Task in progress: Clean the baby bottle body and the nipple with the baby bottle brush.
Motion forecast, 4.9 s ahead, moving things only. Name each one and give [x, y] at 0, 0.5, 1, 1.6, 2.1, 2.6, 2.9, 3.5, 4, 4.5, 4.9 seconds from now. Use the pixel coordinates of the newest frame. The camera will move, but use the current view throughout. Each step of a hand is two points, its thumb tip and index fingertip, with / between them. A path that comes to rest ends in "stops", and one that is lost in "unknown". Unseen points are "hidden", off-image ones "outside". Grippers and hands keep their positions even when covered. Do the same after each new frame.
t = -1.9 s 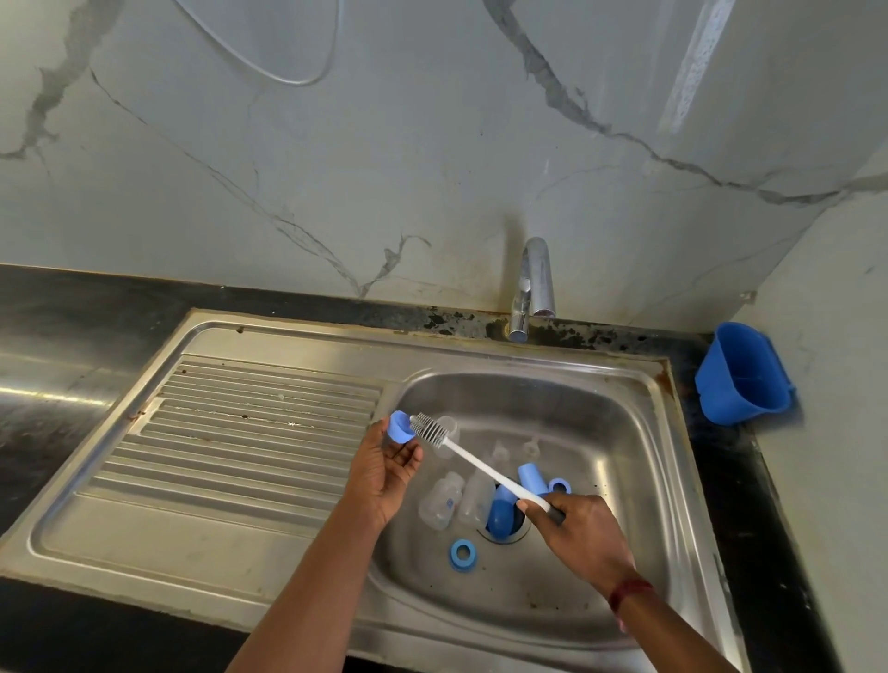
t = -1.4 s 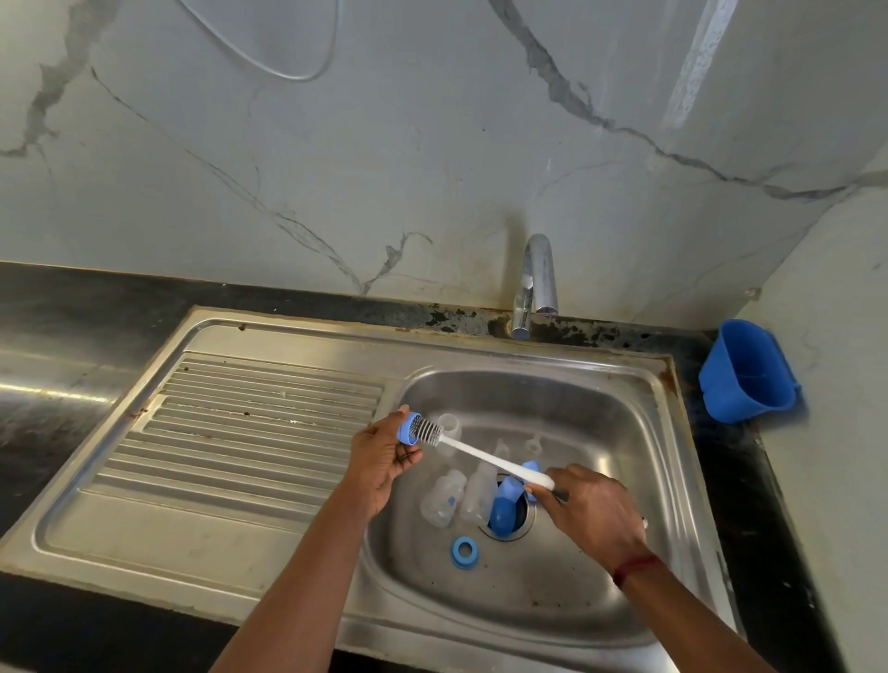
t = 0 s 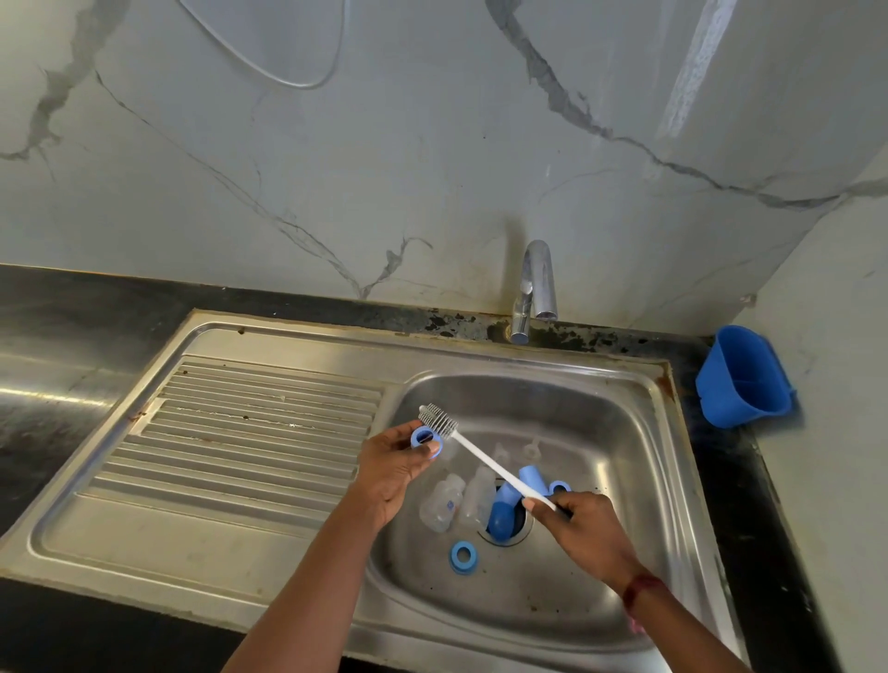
white bottle brush: [493, 463] [497, 468] [492, 463] [489, 464] [489, 481] [498, 469] [505, 470] [498, 470] [532, 433] [529, 434] [523, 430]
periwinkle blue bottle collar ring: [426, 441] [419, 434] [422, 432] [430, 440] [438, 476] [453, 529] [459, 542] [443, 545] [431, 548] stops
periwinkle blue bottle collar ring: [559, 488] [559, 488] [559, 488] [559, 488] [559, 488] [559, 488] [559, 488] [559, 488] [541, 480] [523, 471] [508, 464]
left hand: [439, 450]/[431, 429] [439, 450]/[422, 424] [439, 448]/[421, 424] [448, 455]/[429, 435] [454, 493]/[439, 474] [458, 536]/[456, 522] [443, 543]/[457, 534] [445, 534]/[450, 522] [545, 489]/[555, 481] [569, 485]/[569, 491] [517, 464]/[509, 464]
right hand: [529, 501]/[558, 537] [533, 503]/[570, 539] [526, 497]/[562, 535] [523, 501]/[556, 534] [525, 516]/[554, 547] [523, 509]/[546, 546] [525, 513]/[551, 553] [516, 510]/[538, 548] [555, 474]/[574, 499] [556, 474]/[565, 490] [551, 468]/[567, 497]

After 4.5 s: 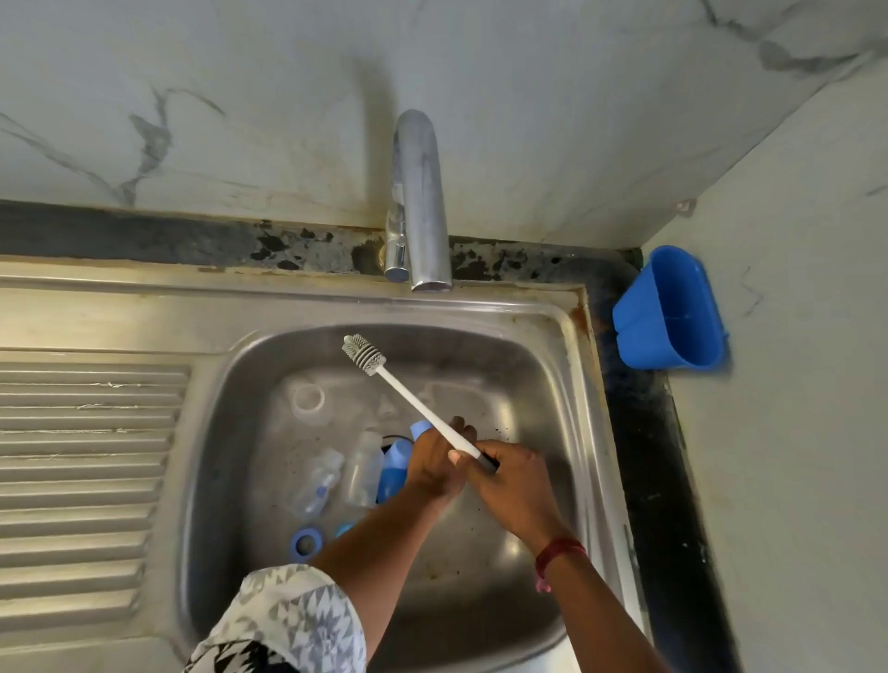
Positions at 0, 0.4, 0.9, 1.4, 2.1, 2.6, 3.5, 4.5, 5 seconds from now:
white bottle brush: [419, 404] [410, 407] [366, 481] [343, 499] [340, 471] [313, 506] [324, 500] [358, 479] [360, 476]
periwinkle blue bottle collar ring: [414, 444] [395, 441] [261, 437] [231, 445] [204, 443] [164, 439] [154, 463] [227, 456] [257, 446]
left hand: [469, 445]/[470, 454] [406, 443]/[396, 443] [260, 437]/[273, 442] [234, 440]/[242, 447] [194, 438]/[212, 442] [155, 458]/[185, 441] [142, 507]/[186, 448] [206, 451]/[224, 459] [237, 444]/[249, 469]
right hand: [455, 453]/[466, 471] [448, 456]/[469, 489] [415, 527]/[444, 576] [406, 554]/[435, 544] [407, 512]/[429, 499] [377, 538]/[435, 569] [384, 536]/[437, 555] [412, 522]/[451, 543] [412, 523]/[449, 529]

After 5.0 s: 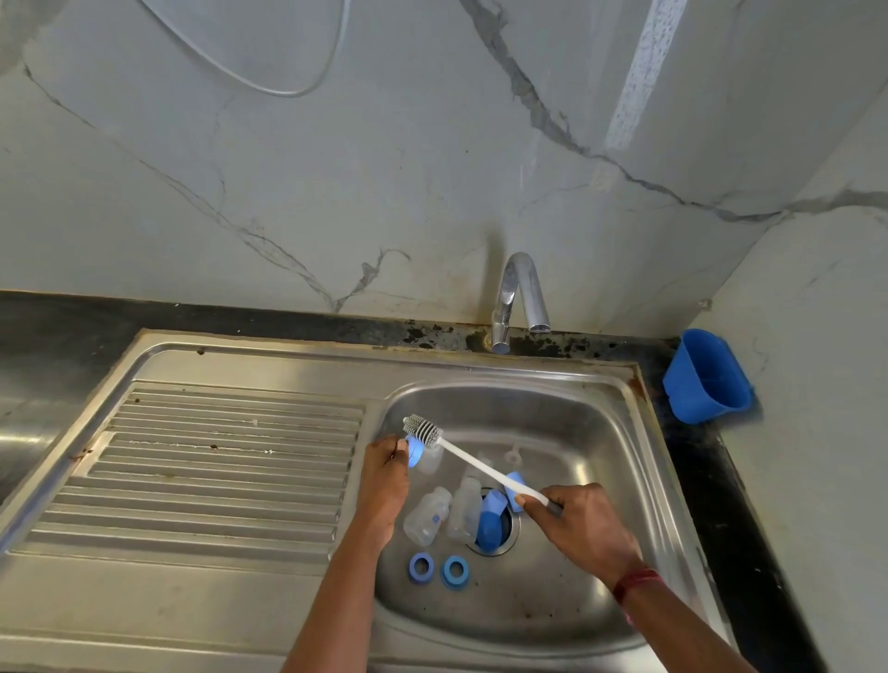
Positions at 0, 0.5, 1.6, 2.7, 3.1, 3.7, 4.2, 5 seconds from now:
white bottle brush: [484, 468] [488, 462] [486, 458] [484, 472] [482, 467] [479, 446] [484, 452] [481, 466]
periwinkle blue bottle collar ring: [413, 450] [416, 445] [408, 415] [416, 411] [404, 408] [422, 428] [421, 438] [409, 442]
left hand: [403, 445]/[411, 462] [399, 441]/[401, 432] [393, 415]/[400, 405] [404, 413]/[416, 411] [402, 410]/[408, 417] [423, 422]/[426, 432] [422, 432]/[427, 438] [432, 450]/[409, 426]
right hand: [524, 495]/[547, 519] [527, 491]/[550, 515] [523, 486]/[559, 517] [519, 496]/[562, 526] [526, 493]/[560, 521] [519, 481]/[548, 509] [521, 490]/[558, 521] [517, 506]/[558, 541]

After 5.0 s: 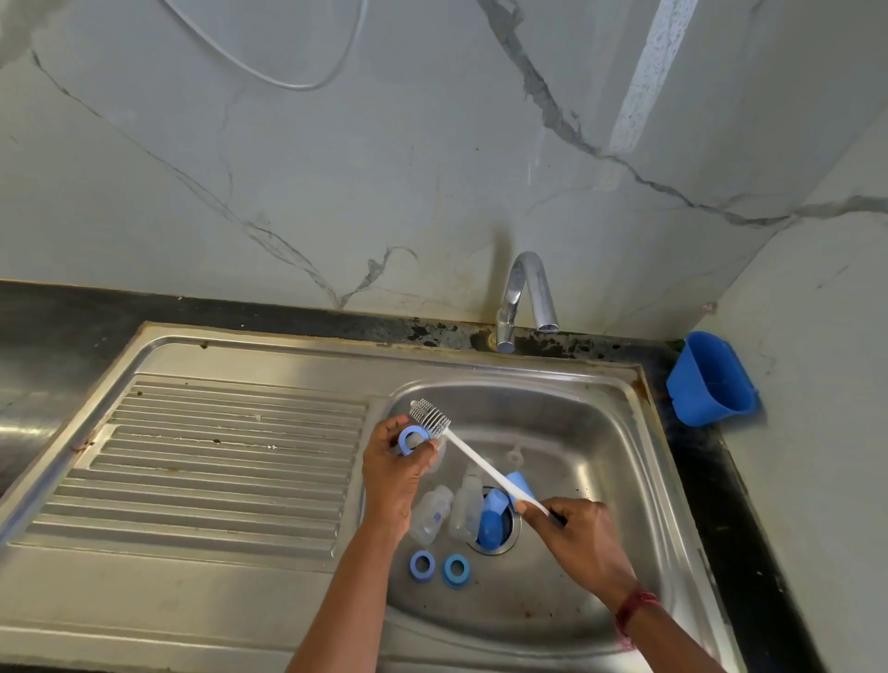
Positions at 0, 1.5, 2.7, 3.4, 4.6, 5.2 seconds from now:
white bottle brush: [486, 465] [473, 473] [469, 502] [488, 499] [516, 463] [529, 450]
periwinkle blue bottle collar ring: [413, 440] [412, 442] [407, 462] [423, 469] [404, 547] [404, 547]
left hand: [437, 448]/[414, 424] [432, 454]/[386, 419] [435, 474]/[377, 430] [441, 482]/[394, 438] [478, 495]/[478, 487] [531, 497]/[520, 479]
right hand: [521, 506]/[562, 541] [509, 511]/[547, 548] [506, 537]/[555, 580] [522, 534]/[571, 574] [541, 497]/[566, 538] [551, 483]/[573, 518]

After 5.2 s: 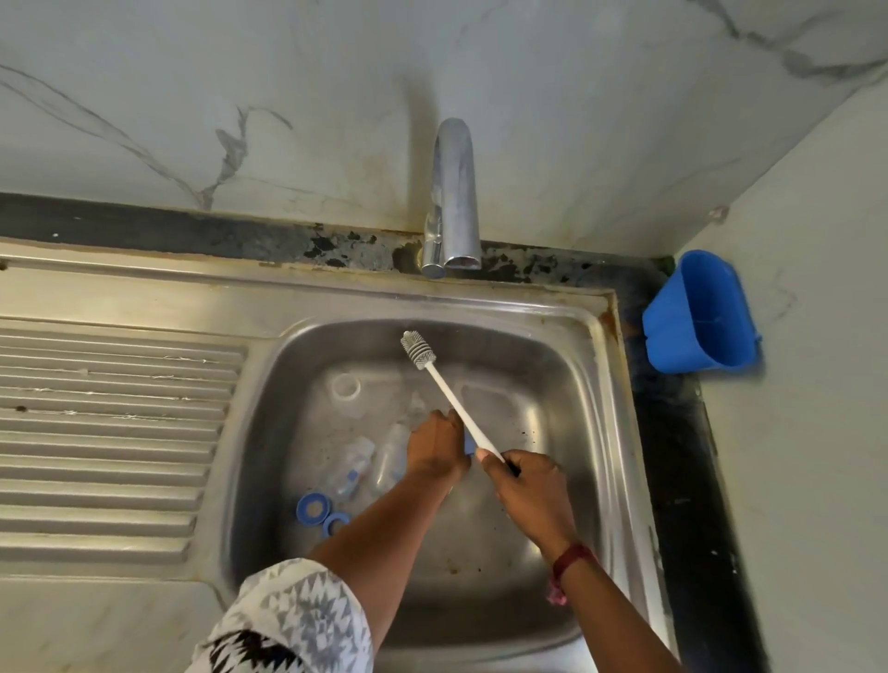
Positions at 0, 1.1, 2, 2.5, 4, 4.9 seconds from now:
white bottle brush: [459, 407] [400, 495] [368, 481] [368, 496] [361, 481] [402, 466]
light blue bottle cap: [469, 441] [269, 420] [274, 410] [270, 438] [245, 401] [267, 426]
left hand: [466, 448]/[456, 426] [276, 414]/[267, 401] [288, 403]/[258, 394] [272, 430]/[259, 422] [247, 403]/[222, 390] [283, 439]/[264, 407]
right hand: [482, 449]/[505, 489] [445, 532]/[489, 573] [407, 516]/[435, 551] [415, 528]/[451, 560] [402, 519]/[437, 547] [453, 494]/[502, 535]

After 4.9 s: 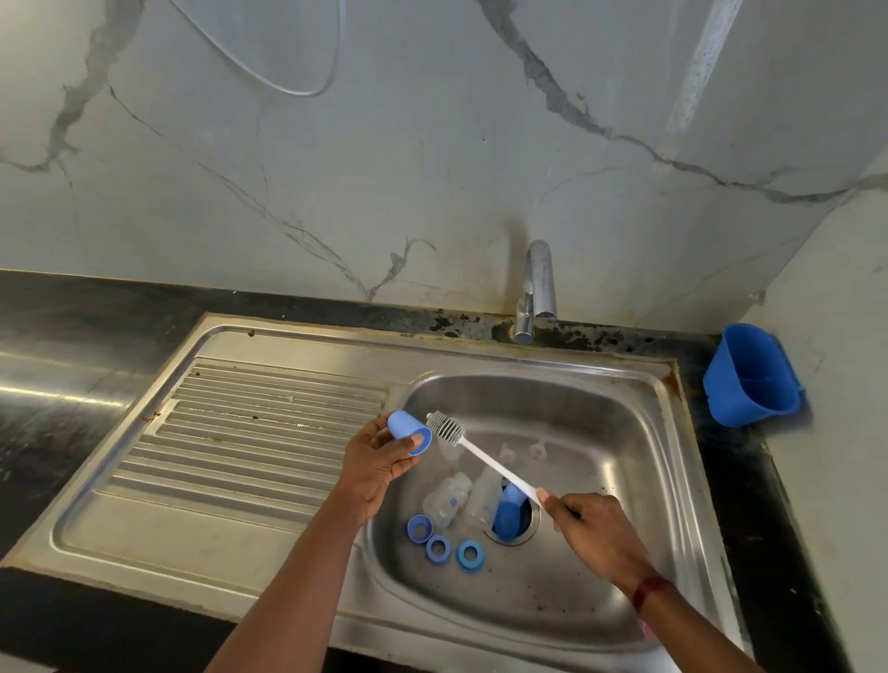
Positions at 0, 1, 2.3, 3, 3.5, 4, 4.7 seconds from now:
white bottle brush: [501, 469] [508, 476] [491, 475] [485, 469] [470, 462] [465, 453] [460, 463]
light blue bottle cap: [409, 432] [444, 435] [431, 408] [439, 406] [434, 398] [439, 391] [428, 397]
left hand: [420, 440]/[405, 421] [457, 454]/[440, 418] [435, 413]/[428, 401] [436, 406]/[435, 402] [435, 400]/[433, 393] [438, 393]/[436, 388] [429, 400]/[422, 397]
right hand: [540, 492]/[580, 534] [537, 501]/[582, 540] [531, 505]/[574, 541] [520, 495]/[558, 539] [507, 490]/[527, 538] [501, 484]/[515, 528] [494, 485]/[512, 529]

